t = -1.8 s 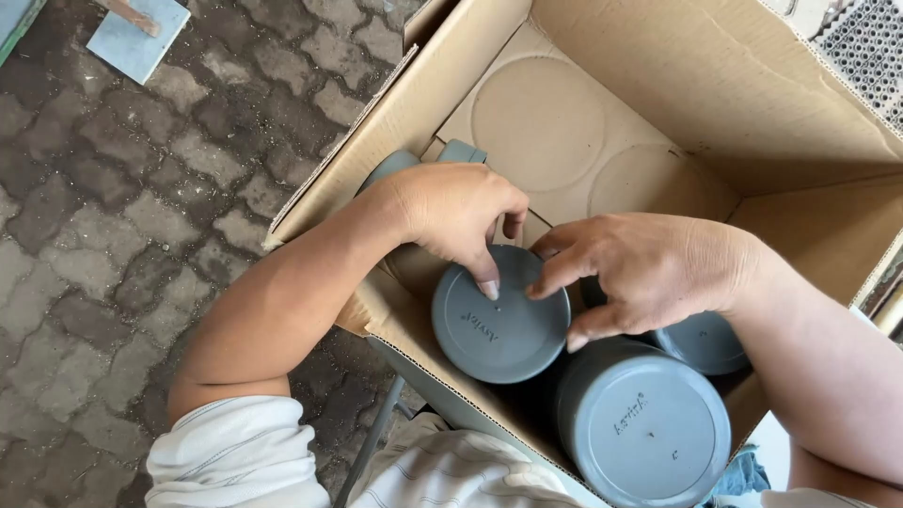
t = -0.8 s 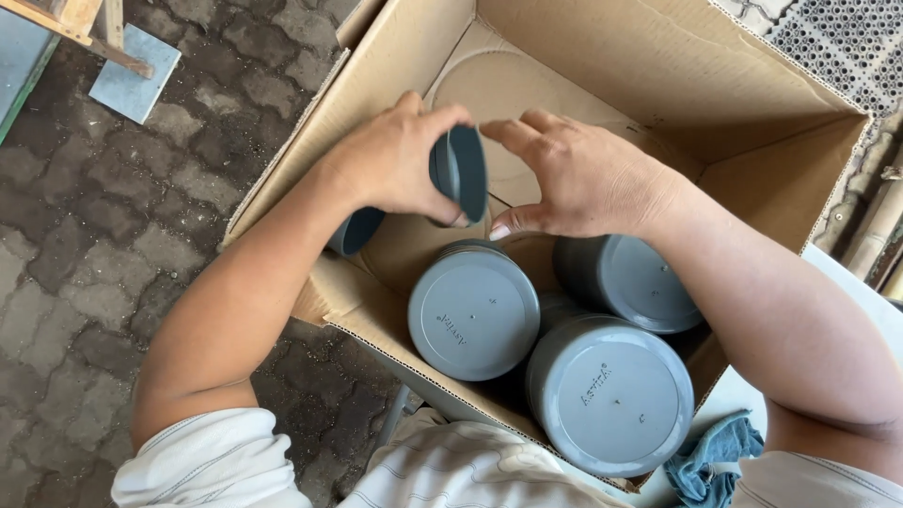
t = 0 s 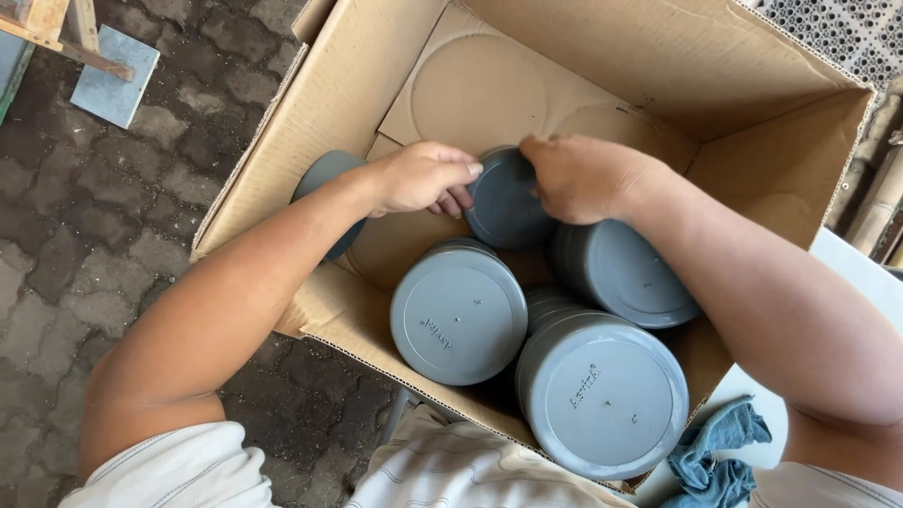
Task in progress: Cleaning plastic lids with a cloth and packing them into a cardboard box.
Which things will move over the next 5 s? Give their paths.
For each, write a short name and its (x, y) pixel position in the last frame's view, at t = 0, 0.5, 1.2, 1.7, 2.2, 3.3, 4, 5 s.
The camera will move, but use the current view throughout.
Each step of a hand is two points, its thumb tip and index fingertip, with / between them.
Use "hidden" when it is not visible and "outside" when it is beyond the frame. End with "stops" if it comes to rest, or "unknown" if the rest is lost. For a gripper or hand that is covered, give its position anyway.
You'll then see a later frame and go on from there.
small gray plastic lid: (327, 202) (326, 204) (431, 150) (503, 124) (524, 178) (512, 194) (514, 194) (523, 205)
left hand: (480, 172)/(481, 170) (382, 192)/(400, 160) (378, 118)/(409, 76) (481, 137)/(471, 97) (522, 185)/(497, 123) (509, 202)/(506, 141) (527, 201)/(519, 121) (517, 177)/(521, 162)
right hand: (533, 189)/(538, 171) (514, 199)/(513, 173) (509, 247)/(468, 150) (530, 103)/(567, 142) (547, 171)/(568, 154) (554, 185)/(549, 168) (548, 167)/(546, 125) (554, 178)/(539, 162)

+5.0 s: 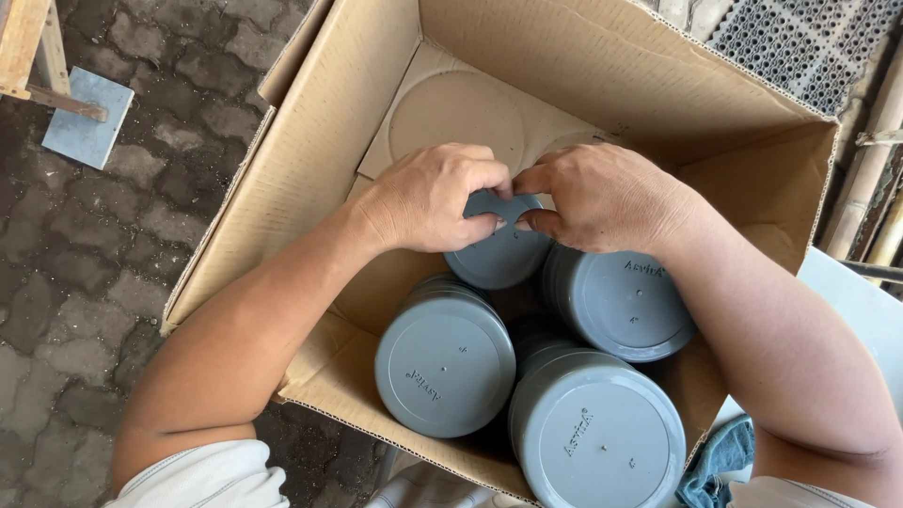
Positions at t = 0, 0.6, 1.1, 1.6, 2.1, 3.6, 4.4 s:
left hand: (495, 220)/(498, 204) (501, 225)/(502, 213) (506, 212)/(504, 194) outside outside outside outside
right hand: (532, 219)/(517, 202) (535, 228)/(526, 215) (567, 211)/(554, 191) outside outside outside outside

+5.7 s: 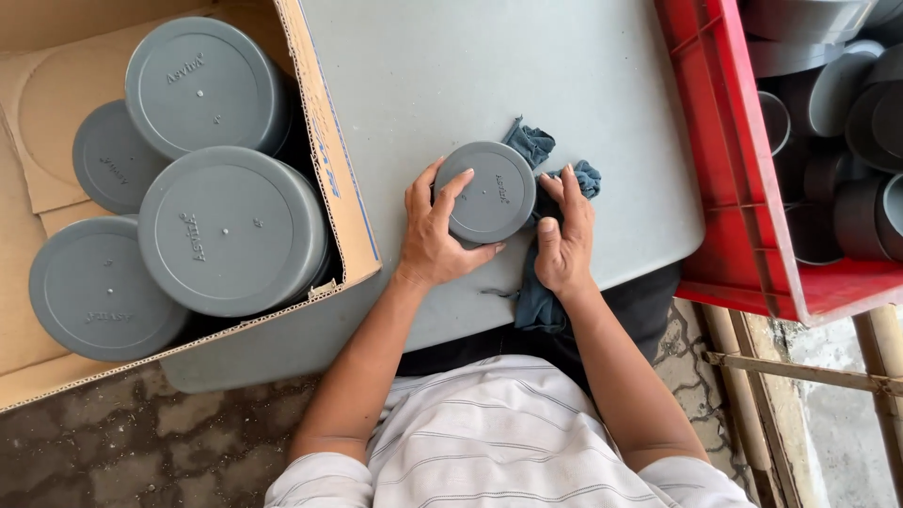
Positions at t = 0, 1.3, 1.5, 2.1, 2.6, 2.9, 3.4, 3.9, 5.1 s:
small gray plastic lid: (484, 192) (489, 185) (523, 186) (539, 188) (536, 179) (537, 170) (535, 175) (540, 165) (528, 157)
blue cloth: (545, 226) (586, 213) (621, 208) (604, 184) (593, 223) (608, 203) (617, 207) (604, 219) (572, 234)
left hand: (501, 246)/(469, 173) (506, 241)/(478, 166) (533, 249)/(523, 156) (533, 254)/(545, 142) (527, 240)/(536, 154) (526, 223)/(520, 172) (532, 237)/(537, 169) (517, 228)/(531, 158) (530, 211)/(541, 155)
right hand: (546, 221)/(567, 169) (633, 182)/(641, 179) (696, 201)/(702, 200) (552, 158)/(559, 138) (541, 216)/(547, 199) (560, 172)/(569, 155) (579, 161)/(588, 148) (556, 195)/(563, 175) (553, 318)/(585, 220)

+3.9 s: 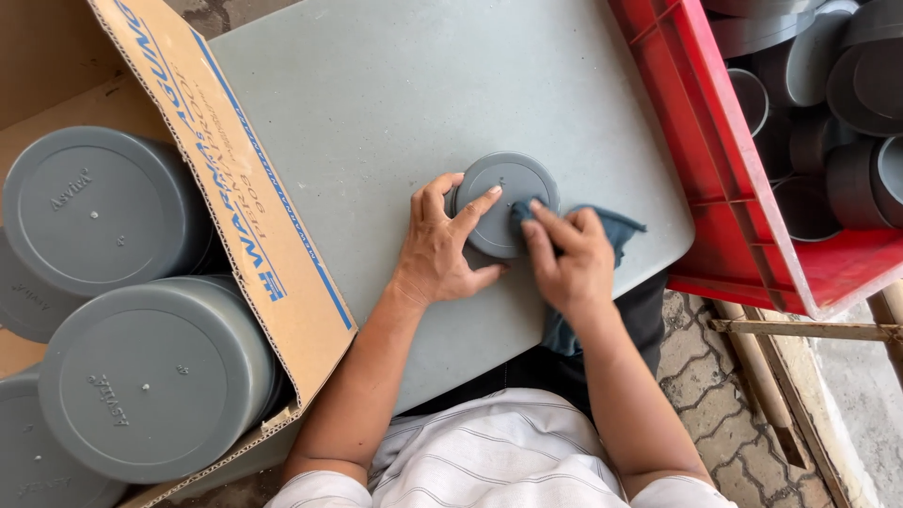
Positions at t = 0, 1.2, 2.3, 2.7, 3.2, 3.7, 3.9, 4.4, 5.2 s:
small gray plastic lid: (506, 205) (490, 201) (483, 199) (476, 190) (474, 185) (485, 187) (489, 190) stops
blue cloth: (586, 247) (555, 265) (571, 180) (574, 179) (478, 331) (526, 205) (508, 204) (519, 212) (521, 233)
left hand: (495, 267)/(496, 195) (505, 249)/(505, 193) (509, 245)/(487, 182) (510, 236)/(479, 173) (510, 224)/(476, 170) (498, 236)/(490, 178) (491, 225)/(460, 153) (501, 239)/(473, 157) (504, 243)/(480, 179)
right hand: (530, 229)/(534, 206) (549, 359)/(566, 249) (574, 210)/(586, 194) (582, 198)/(607, 182) (482, 282)/(477, 279) (517, 228)/(550, 170) (493, 220)/(511, 193) (538, 201)/(520, 157) (499, 232)/(513, 214)

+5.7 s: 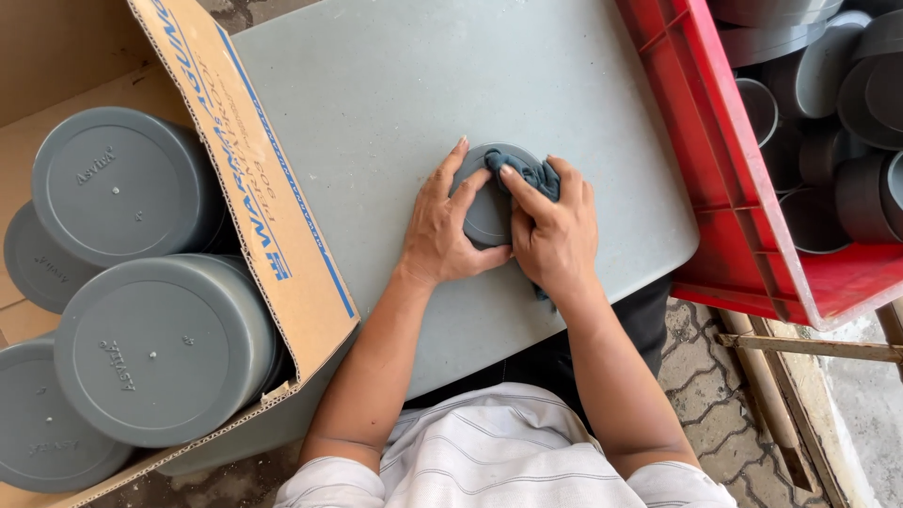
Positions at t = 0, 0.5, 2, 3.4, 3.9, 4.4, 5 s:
blue cloth: (532, 190) (534, 197) (532, 197) (539, 215) (548, 221) (529, 238) (536, 234)
right hand: (523, 195)/(505, 167) (520, 188)/(519, 147) (513, 170)/(523, 163) (525, 182)/(538, 170) (530, 163)/(540, 158) (516, 204)/(532, 188) (517, 203)/(532, 190)

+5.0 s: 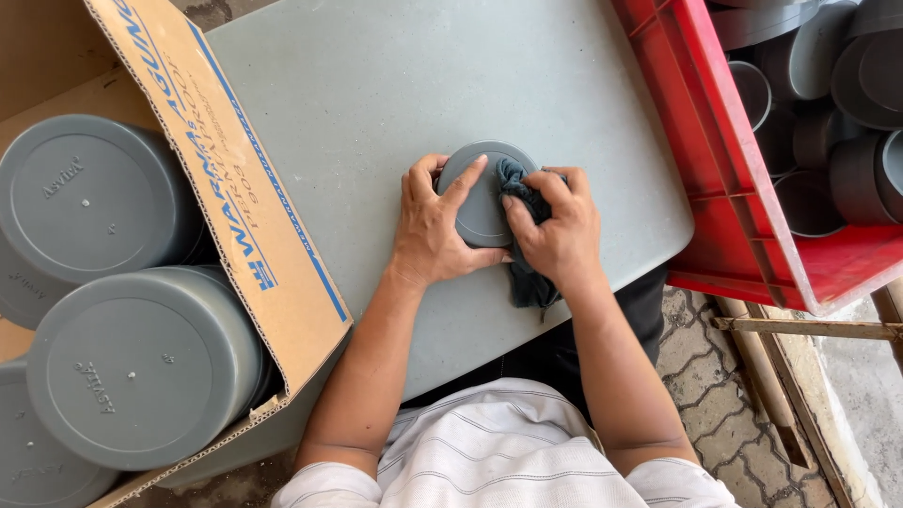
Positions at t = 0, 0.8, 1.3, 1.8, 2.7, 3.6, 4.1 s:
small gray plastic lid: (488, 193) (489, 205) (491, 200) (480, 202) (493, 206) (482, 212) (486, 225)
blue cloth: (529, 230) (526, 233) (526, 240) (530, 212) (542, 220) stops
left hand: (504, 258)/(483, 160) (488, 235)/(486, 166) (475, 204)/(481, 163) (465, 201)/(479, 177) (502, 274)/(495, 176) (488, 233)/(482, 180) (508, 248)/(493, 168)
right hand: (508, 199)/(523, 185) (508, 202)/(520, 186) (507, 228)/(520, 213) (507, 177)/(494, 151) (549, 172)/(555, 152) (525, 224)/(541, 193) (523, 223)/(535, 197)

